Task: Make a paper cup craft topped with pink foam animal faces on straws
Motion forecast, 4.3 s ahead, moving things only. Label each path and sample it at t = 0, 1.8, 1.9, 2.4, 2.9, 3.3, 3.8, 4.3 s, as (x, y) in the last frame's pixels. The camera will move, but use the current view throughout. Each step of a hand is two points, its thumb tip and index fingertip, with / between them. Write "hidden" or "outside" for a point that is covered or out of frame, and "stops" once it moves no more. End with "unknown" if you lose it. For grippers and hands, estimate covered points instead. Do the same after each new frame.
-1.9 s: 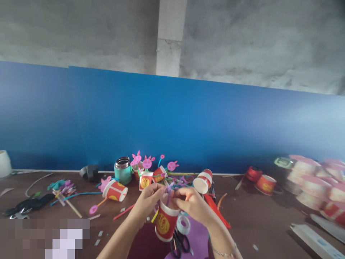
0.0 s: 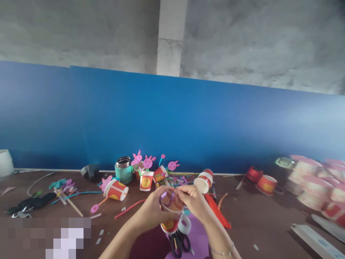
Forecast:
red paper cup with purple and orange straws: (171, 212) (166, 199) (169, 199) (170, 195) (169, 196) (163, 190) (147, 200) hidden
left hand: (180, 217)/(177, 194) (169, 189)/(164, 179) (165, 184)/(165, 178) (157, 178)/(159, 182) (160, 180)/(161, 176) (165, 190)/(159, 177) (149, 203)/(139, 184) unknown

